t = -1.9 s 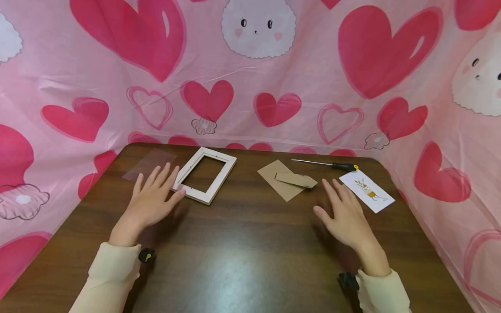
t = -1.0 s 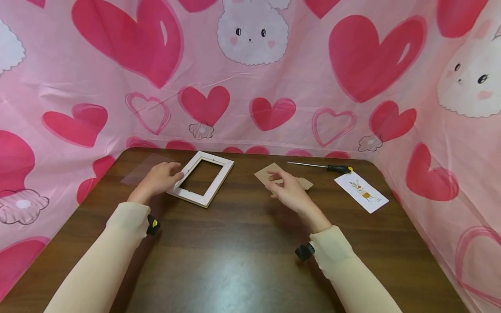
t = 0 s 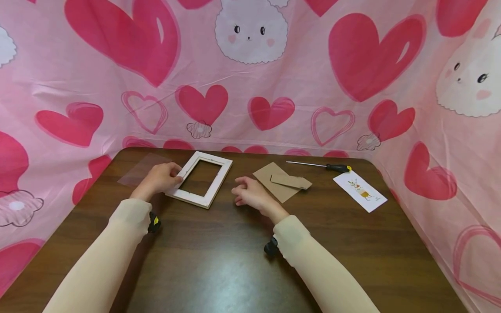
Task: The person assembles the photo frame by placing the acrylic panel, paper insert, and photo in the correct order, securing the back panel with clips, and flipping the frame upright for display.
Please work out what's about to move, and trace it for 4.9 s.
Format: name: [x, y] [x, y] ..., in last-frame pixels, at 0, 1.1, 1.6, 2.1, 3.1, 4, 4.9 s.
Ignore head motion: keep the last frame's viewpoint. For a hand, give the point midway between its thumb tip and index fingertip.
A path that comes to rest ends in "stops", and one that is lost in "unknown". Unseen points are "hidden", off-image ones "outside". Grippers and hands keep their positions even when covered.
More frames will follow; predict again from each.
white photo frame: [200, 178] [213, 187] [219, 192] [224, 197] [233, 205] [237, 206] [237, 207]
left hand: [179, 175] [191, 188] [198, 195] [203, 200] [212, 210] [216, 210] [159, 166]
right hand: [232, 187] [232, 192] [240, 194] [246, 198] [255, 205] [261, 205] [261, 205]

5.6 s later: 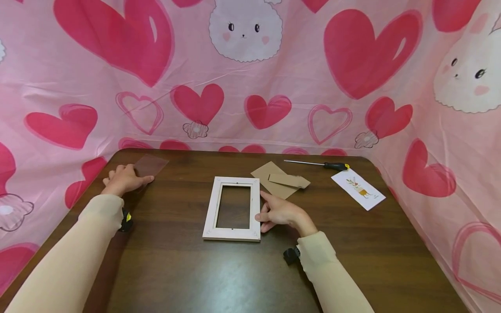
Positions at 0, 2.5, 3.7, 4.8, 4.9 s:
clear acrylic panel: [142, 171] [149, 183] [205, 186] [235, 200] [235, 201]
left hand: [139, 175] [134, 179] [192, 183] [221, 198] [221, 199]

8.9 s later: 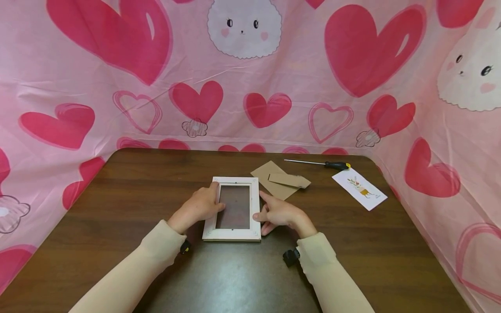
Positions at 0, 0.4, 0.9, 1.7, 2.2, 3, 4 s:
left hand: [220, 198] [220, 197] [216, 192] [210, 200] [210, 203] stops
right hand: [255, 205] [255, 205] [255, 205] [255, 205] [254, 205] [271, 192] [353, 184]

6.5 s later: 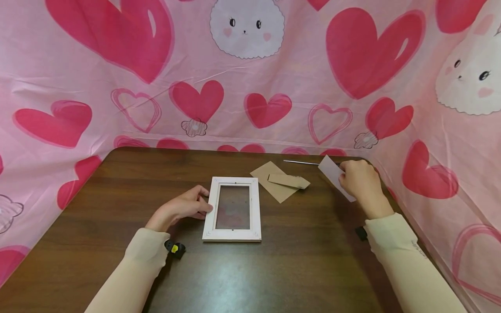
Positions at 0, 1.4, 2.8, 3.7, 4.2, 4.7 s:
white photo card with cartoon print: [339, 178] [253, 179] [235, 203] stops
right hand: [346, 175] [264, 173] [247, 196] [247, 196] [244, 198] [243, 198]

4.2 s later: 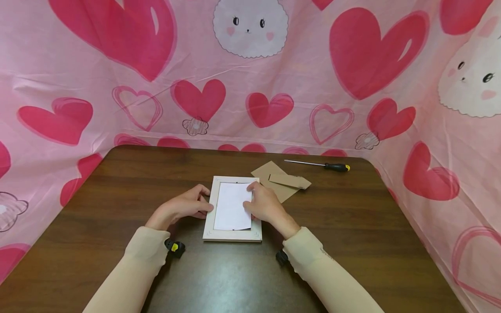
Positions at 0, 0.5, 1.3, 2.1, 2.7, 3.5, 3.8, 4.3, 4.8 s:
right hand: [245, 197] [244, 198] [244, 198] [244, 198] [244, 198] [280, 168] [286, 167] [283, 173] [280, 175]

